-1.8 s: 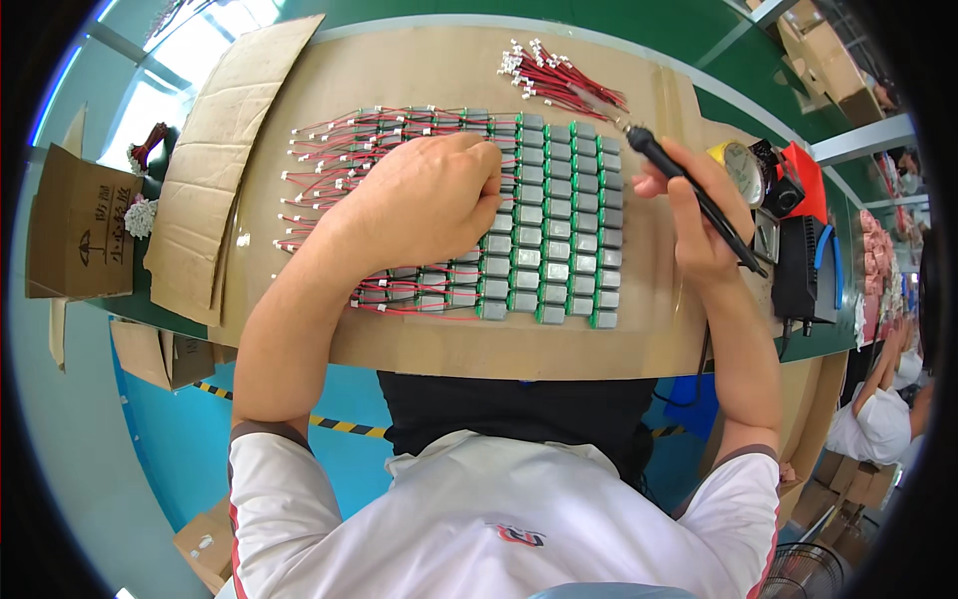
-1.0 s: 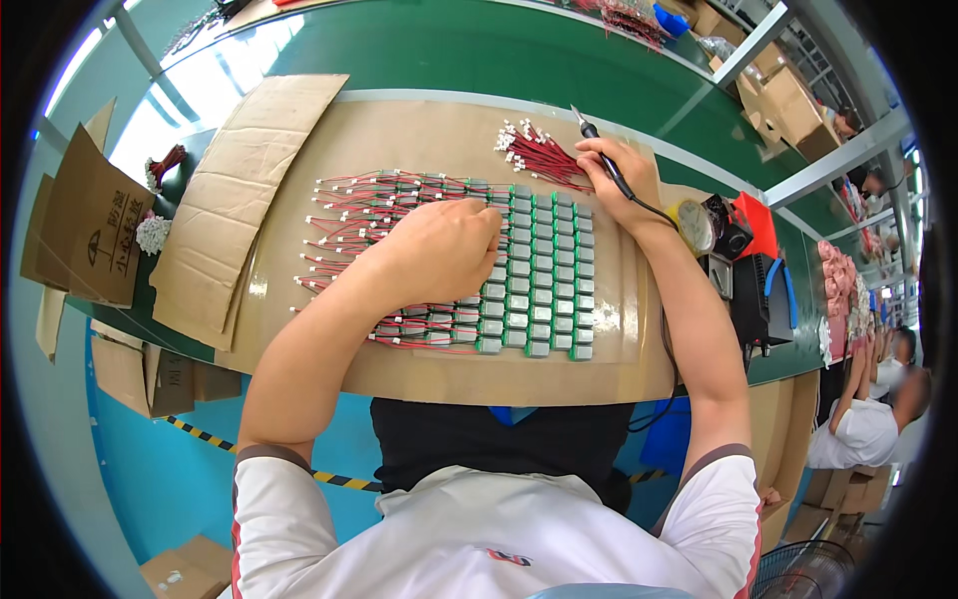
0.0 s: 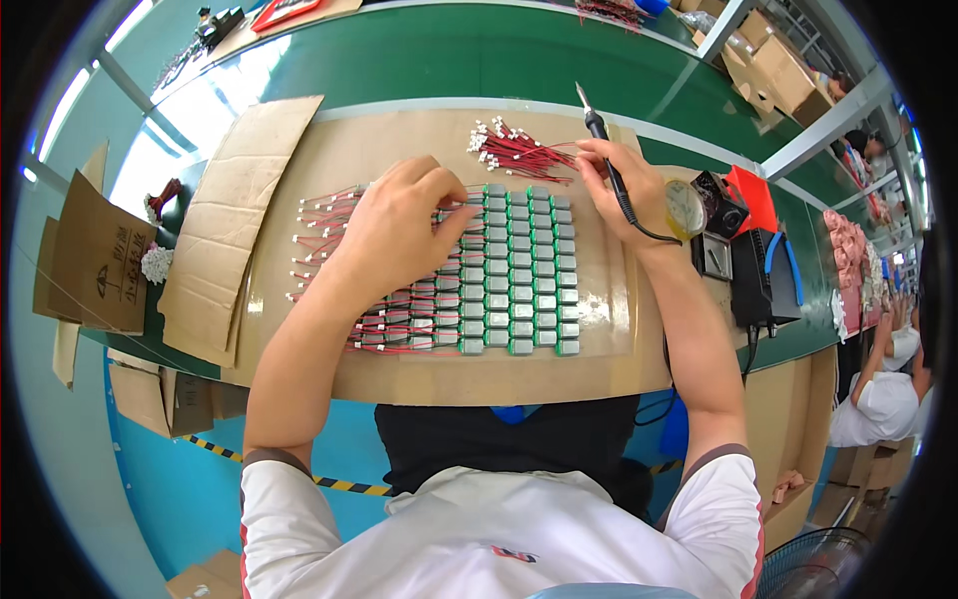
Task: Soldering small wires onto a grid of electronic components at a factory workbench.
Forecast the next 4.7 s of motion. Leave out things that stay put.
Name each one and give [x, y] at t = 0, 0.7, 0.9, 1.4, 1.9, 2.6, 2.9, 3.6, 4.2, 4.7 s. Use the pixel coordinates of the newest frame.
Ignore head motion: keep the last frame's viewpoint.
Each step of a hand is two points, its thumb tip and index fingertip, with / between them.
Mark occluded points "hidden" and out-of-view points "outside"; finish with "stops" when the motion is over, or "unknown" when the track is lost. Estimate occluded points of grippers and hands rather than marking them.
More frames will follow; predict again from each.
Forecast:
black soldering iron: [608, 157] [605, 159] [608, 149] [605, 165] [590, 192] [597, 270] [598, 275] [592, 281] stops
red and black wire with white connector: [557, 147] [551, 150] [550, 138] [540, 177] [521, 181] [467, 261] stops
left hand: [467, 213]/[453, 200] [505, 166]/[501, 163] [493, 164]/[488, 161] [519, 209]/[511, 198] [515, 211]/[514, 215] [461, 270]/[449, 265] stops
right hand: [587, 162]/[586, 142] [584, 164]/[585, 145] [586, 152]/[587, 132] [561, 178]/[567, 140] [544, 207]/[548, 174] [593, 271]/[577, 249] [597, 275]/[579, 255] [595, 282]/[578, 262] stops

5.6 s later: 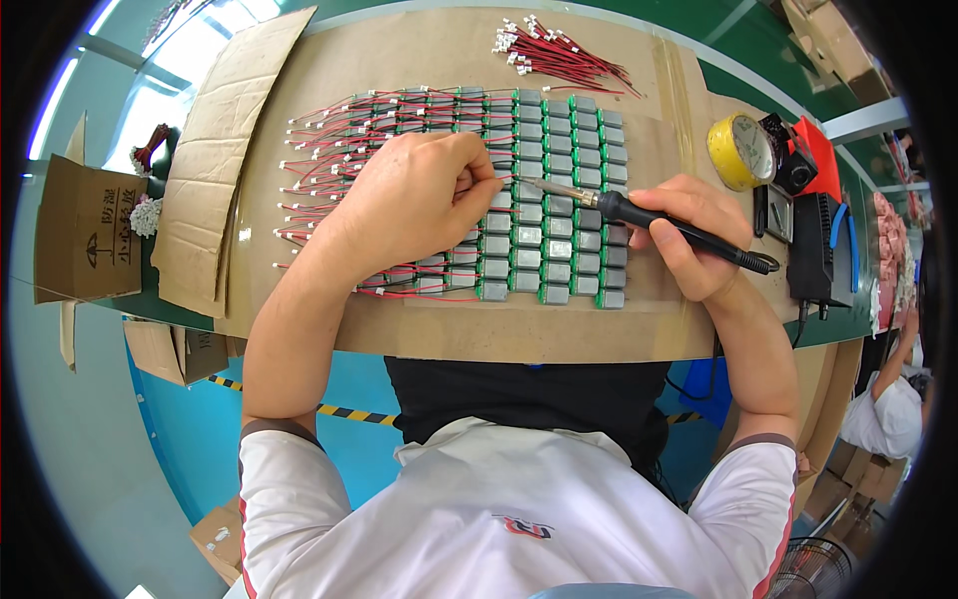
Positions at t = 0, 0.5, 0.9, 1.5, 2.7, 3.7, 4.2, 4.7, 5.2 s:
black soldering iron: [650, 220] [652, 220] [650, 219] [651, 221] [648, 228] [665, 198] [683, 98] [653, 82] [654, 144]
red and black wire with white connector: [498, 178] [501, 177] [498, 178] [472, 189] [478, 192] [475, 189] hidden hidden hidden
red and black wire with white connector: hidden hidden hidden hidden hidden hidden hidden [600, 61] [587, 130]
left hand: [491, 187]/[470, 180] [490, 187]/[472, 179] [490, 187]/[469, 179] [489, 211]/[484, 185] [483, 197]/[471, 187] stops
right hand: [657, 221]/[637, 194] [657, 221]/[637, 191] [657, 220]/[637, 191] [659, 221]/[639, 193] [653, 229]/[634, 205] [672, 198]/[652, 171] [655, 92]/[650, 70] [637, 80]/[627, 60] [625, 162]/[620, 129]

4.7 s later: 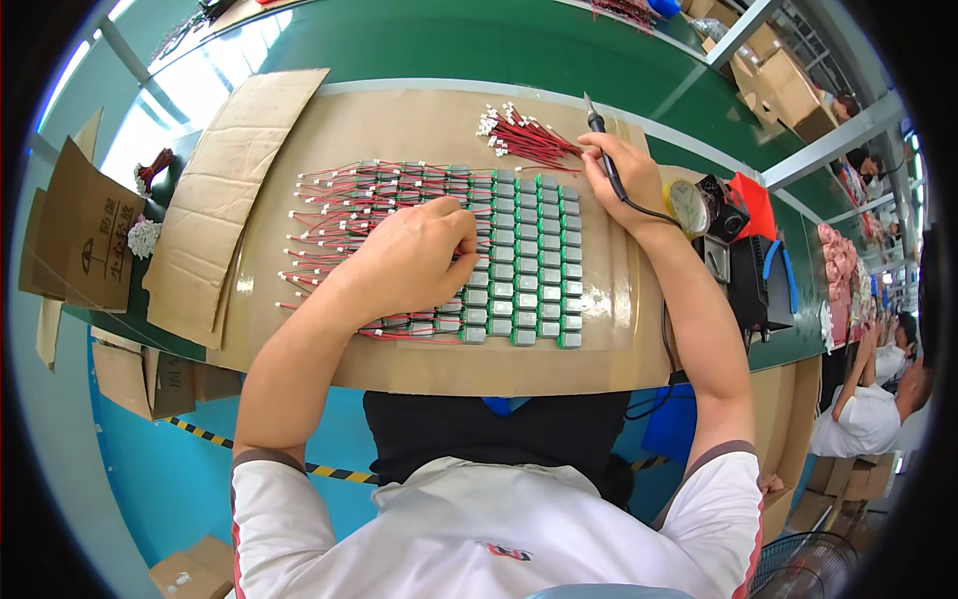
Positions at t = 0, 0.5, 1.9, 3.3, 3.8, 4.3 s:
black soldering iron: [606, 159] [604, 212] [605, 256] [597, 293] stops
red and black wire with white connector: [563, 142] [551, 203] [476, 270] [479, 262] stops
left hand: [466, 258]/[458, 250] [467, 261]/[456, 246] [465, 274]/[457, 269] [462, 263]/[457, 261] stops
right hand: [593, 157]/[585, 140] [580, 228]/[578, 202] [597, 278]/[588, 220] [599, 296]/[584, 273] stops

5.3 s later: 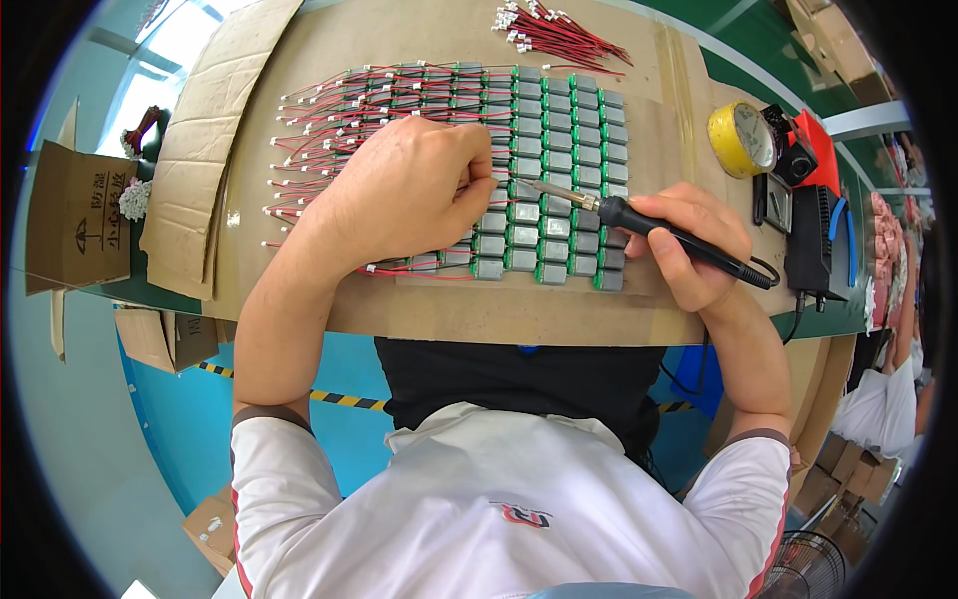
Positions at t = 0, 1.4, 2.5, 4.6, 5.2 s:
black soldering iron: [650, 226] [648, 234] [644, 236] [680, 199] [644, 39]
right hand: [654, 229]/[637, 199] [654, 235]/[635, 208] [649, 238]/[631, 208] [677, 198]/[660, 163] [615, 47]/[615, 23]

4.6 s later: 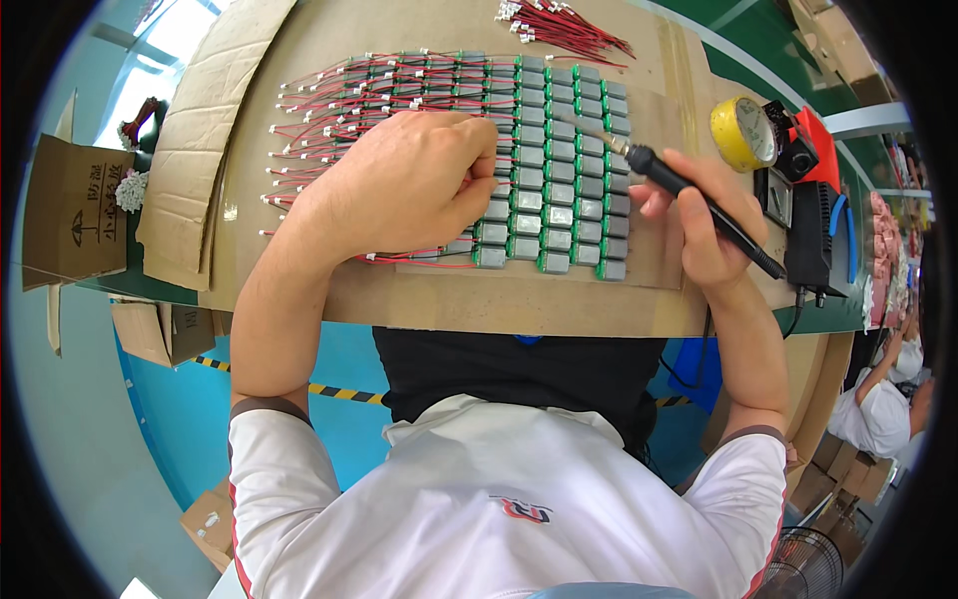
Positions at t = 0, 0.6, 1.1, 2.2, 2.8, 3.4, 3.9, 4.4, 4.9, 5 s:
black soldering iron: [683, 189] [647, 31] [639, 33] [616, 148] [604, 157] [665, 227] [654, 239] stops
red and black wire with white connector: hidden hidden [586, 29] [536, 168] [489, 169] [476, 183] stops
right hand: [680, 187]/[663, 152] [617, 39]/[618, 15] [617, 33]/[610, 19] [571, 178]/[571, 136] [563, 177]/[561, 136] [667, 221]/[648, 188] [656, 238]/[638, 205] stops

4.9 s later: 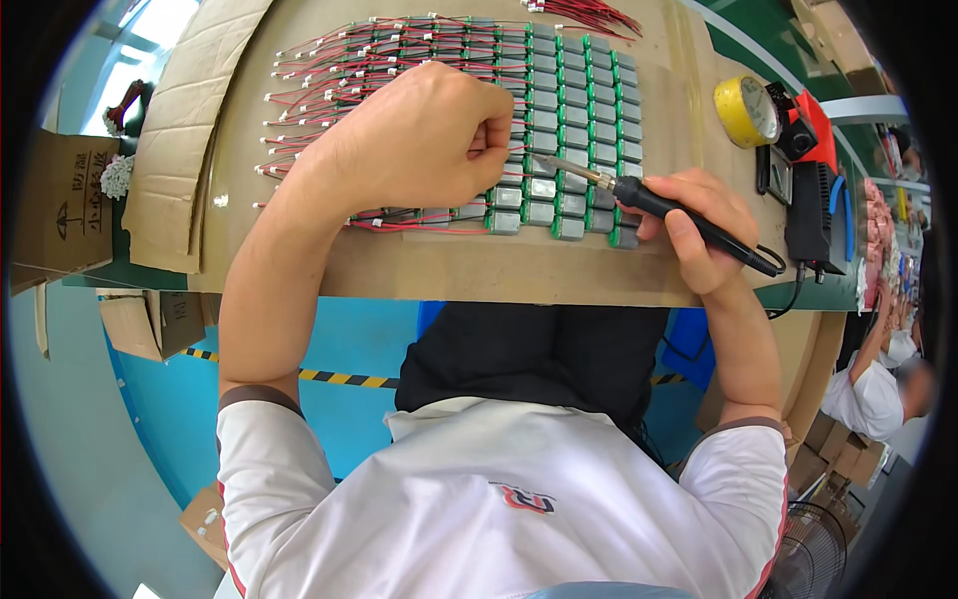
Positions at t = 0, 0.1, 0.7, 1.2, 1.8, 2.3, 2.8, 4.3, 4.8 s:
left hand: [485, 154]/[479, 149] [487, 149]/[476, 143] [485, 152]/[476, 144] [481, 154]/[474, 148] [479, 158]/[471, 149] [489, 177]/[488, 144] [493, 174]/[491, 155] [488, 164]/[483, 146] [489, 162]/[484, 145]

